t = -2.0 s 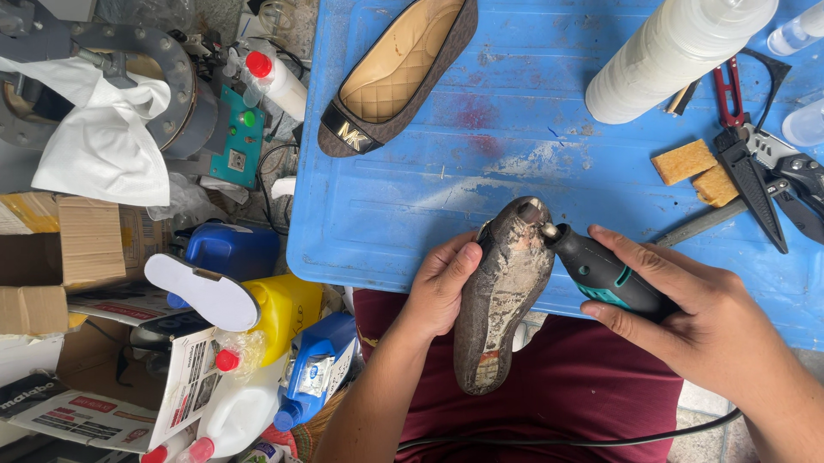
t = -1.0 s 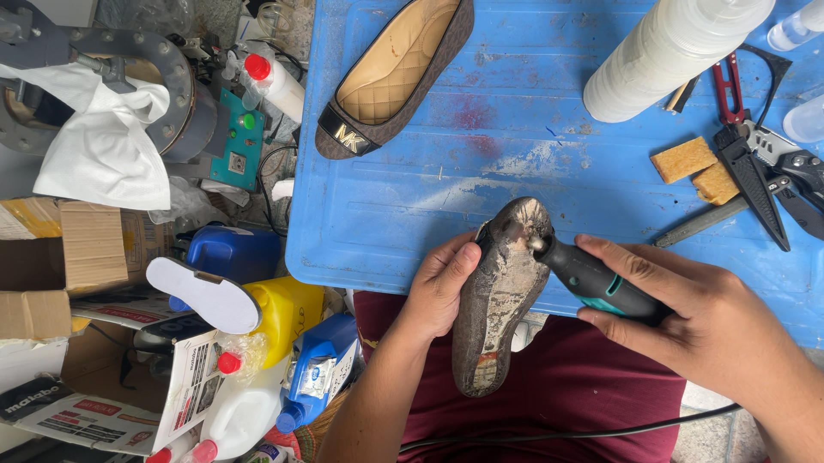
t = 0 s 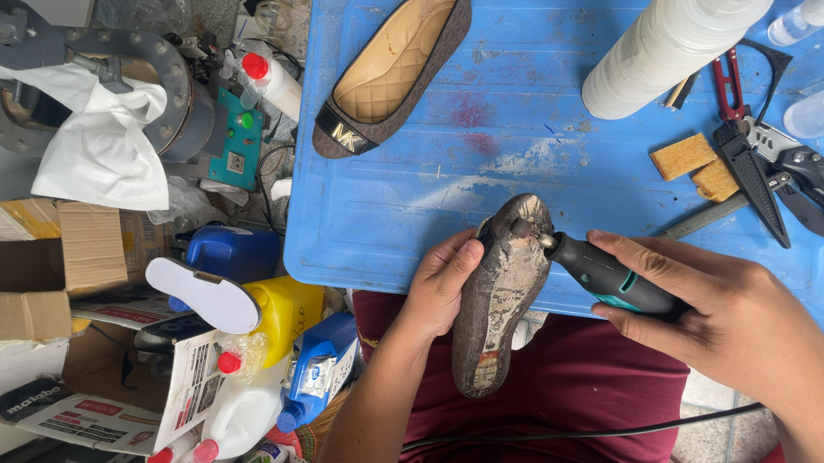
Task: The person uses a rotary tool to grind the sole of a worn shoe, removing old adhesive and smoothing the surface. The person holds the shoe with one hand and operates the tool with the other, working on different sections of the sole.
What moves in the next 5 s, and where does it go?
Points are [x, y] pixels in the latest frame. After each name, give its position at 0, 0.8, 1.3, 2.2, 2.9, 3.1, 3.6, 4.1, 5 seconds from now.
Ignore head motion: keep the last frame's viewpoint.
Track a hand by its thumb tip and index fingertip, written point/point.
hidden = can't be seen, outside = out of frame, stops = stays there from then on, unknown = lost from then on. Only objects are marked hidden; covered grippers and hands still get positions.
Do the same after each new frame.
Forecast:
right hand: [611, 323]/[603, 236] [605, 320]/[595, 234] [601, 318]/[589, 235] [608, 322]/[592, 236] [610, 323]/[593, 236] [606, 322]/[591, 236] [608, 307]/[613, 226] [597, 314]/[606, 233] [593, 320]/[598, 240]

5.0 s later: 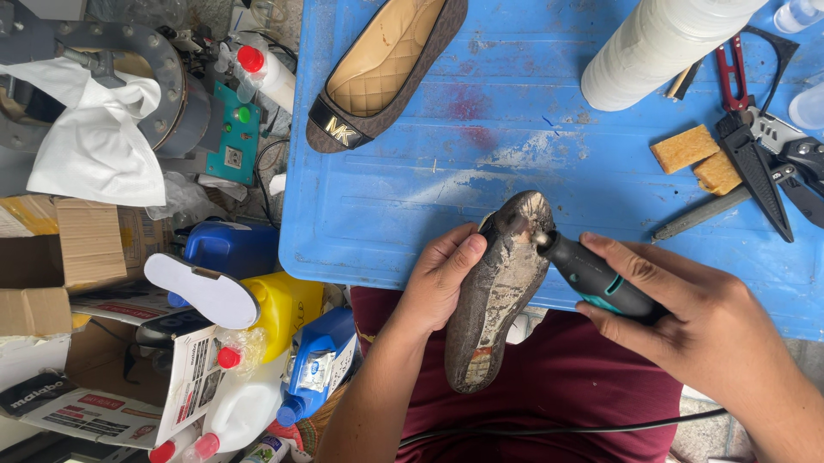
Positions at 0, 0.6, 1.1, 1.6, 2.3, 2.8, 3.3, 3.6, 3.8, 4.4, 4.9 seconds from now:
black and teal corded rotary tool: [596, 279] [595, 290] [628, 334] [619, 357] [570, 304] [569, 296] [563, 302] [562, 302] [566, 297] [559, 302] [572, 297]
left hand: [475, 238]/[503, 236] [473, 237]/[498, 243] [517, 292]/[514, 242] [499, 325]/[469, 237] [504, 309]/[496, 224] stops
right hand: [591, 318]/[597, 236] [597, 323]/[600, 242] [606, 370]/[626, 294] [595, 394]/[616, 324] [548, 335]/[568, 263] [549, 329]/[566, 257] [542, 335]/[553, 265] [541, 334]/[553, 264] [544, 330]/[559, 257] [542, 334]/[554, 264] [553, 331]/[570, 260]

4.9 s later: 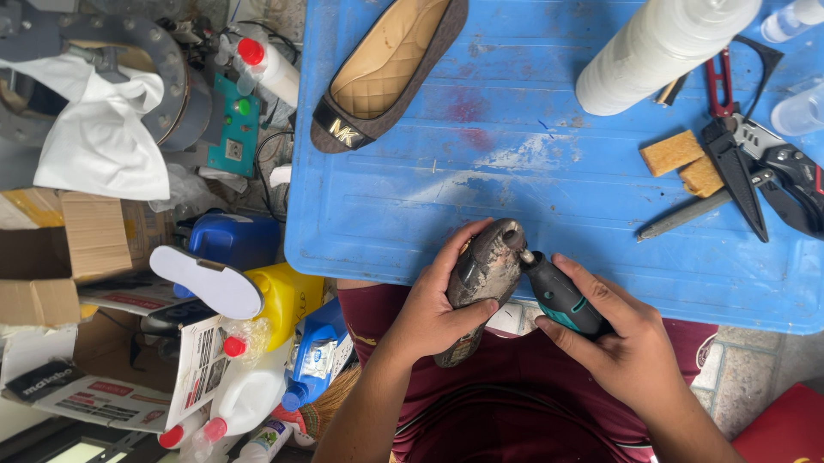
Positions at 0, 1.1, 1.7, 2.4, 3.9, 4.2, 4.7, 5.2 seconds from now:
black and teal corded rotary tool: [563, 296] [551, 301] [555, 294] [552, 296] [557, 296] [549, 300] [544, 304] [611, 287]
left hand: [499, 306]/[488, 222] [500, 303]/[487, 219] [501, 304]/[488, 220] [499, 304]/[486, 221] [499, 306]/[489, 220] [499, 304]/[486, 218] [498, 304]/[484, 218] [491, 280]/[505, 195]
right hand: [544, 328]/[561, 261] [534, 329]/[544, 264] [534, 325]/[554, 255] [531, 326]/[548, 257] [534, 324]/[553, 255] [531, 328]/[542, 264] [531, 332]/[538, 268] [603, 320]/[599, 248]

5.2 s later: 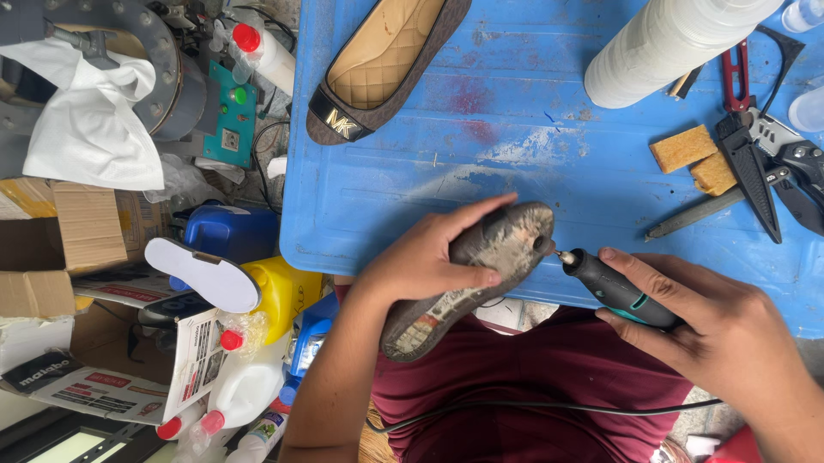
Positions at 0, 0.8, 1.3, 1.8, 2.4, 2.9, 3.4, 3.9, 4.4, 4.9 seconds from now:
black and teal corded rotary tool: [619, 289] [600, 260] [600, 263] [599, 263] [599, 267] [609, 266] [603, 273] [598, 275] [598, 263] [594, 292]
left hand: [495, 282]/[510, 193] [501, 288]/[512, 196] [501, 288]/[514, 199] [502, 290]/[515, 199] [501, 288]/[516, 199] [502, 293]/[518, 201] [503, 295]/[519, 201] [505, 292]/[517, 202] [502, 290]/[519, 201] [508, 279]/[490, 194]
right hand: [610, 323]/[608, 250] [605, 295]/[579, 228] [600, 298]/[580, 232] [599, 298]/[578, 233] [601, 301]/[578, 235] [613, 303]/[592, 234] [607, 308]/[580, 245] [603, 310]/[578, 250] [603, 301]/[579, 234] [581, 325]/[588, 252]

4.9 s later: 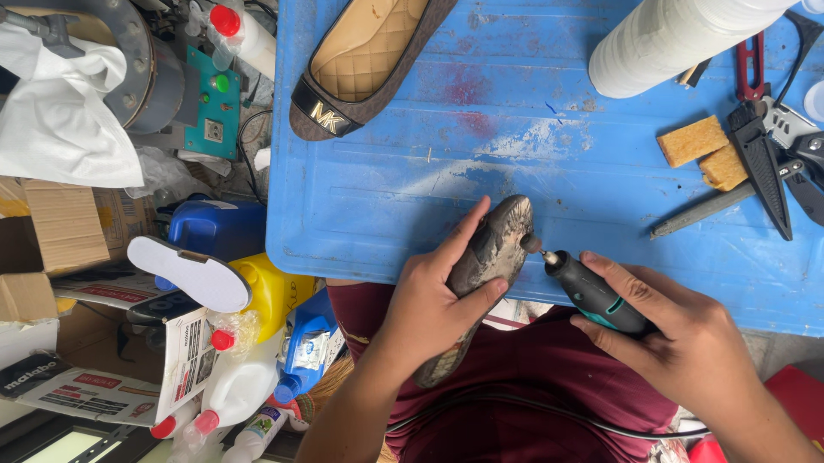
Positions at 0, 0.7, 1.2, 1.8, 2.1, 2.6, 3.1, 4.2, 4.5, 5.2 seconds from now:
black and teal corded rotary tool: [596, 297] [577, 286] [574, 287] [614, 282] [609, 275] [610, 274] [619, 281] [596, 298] [590, 293] [576, 298]
left hand: [508, 287]/[487, 198] [510, 288]/[484, 203] [510, 286]/[485, 203] [504, 307]/[517, 214] [502, 308]/[520, 214] [500, 314]/[524, 221] [494, 313]/[534, 223] [523, 290]/[492, 205] [522, 287]/[489, 206] [519, 284]/[489, 203]
right hand: [583, 330]/[589, 256] [559, 320]/[572, 245] [563, 324]/[565, 248] [622, 317]/[590, 254] [618, 311]/[583, 248] [620, 310]/[583, 251] [623, 314]/[591, 258] [574, 334]/[589, 256] [568, 328]/[586, 249] [562, 335]/[572, 259]

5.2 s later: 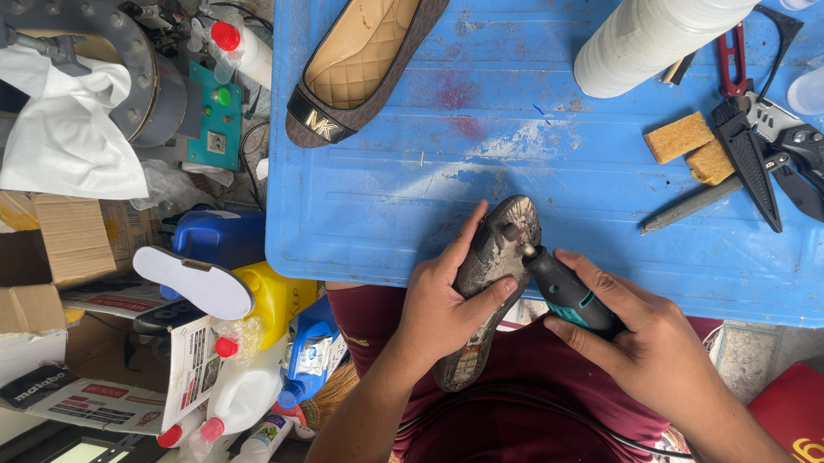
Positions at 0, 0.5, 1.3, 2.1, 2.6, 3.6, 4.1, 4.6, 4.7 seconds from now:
right hand: [557, 332]/[566, 256] [559, 336]/[566, 260] [543, 337]/[549, 259] [561, 341]/[569, 267] [557, 339]/[563, 265] [562, 334]/[562, 260] [557, 331]/[556, 258] [567, 329]/[568, 254] [566, 330]/[565, 256]

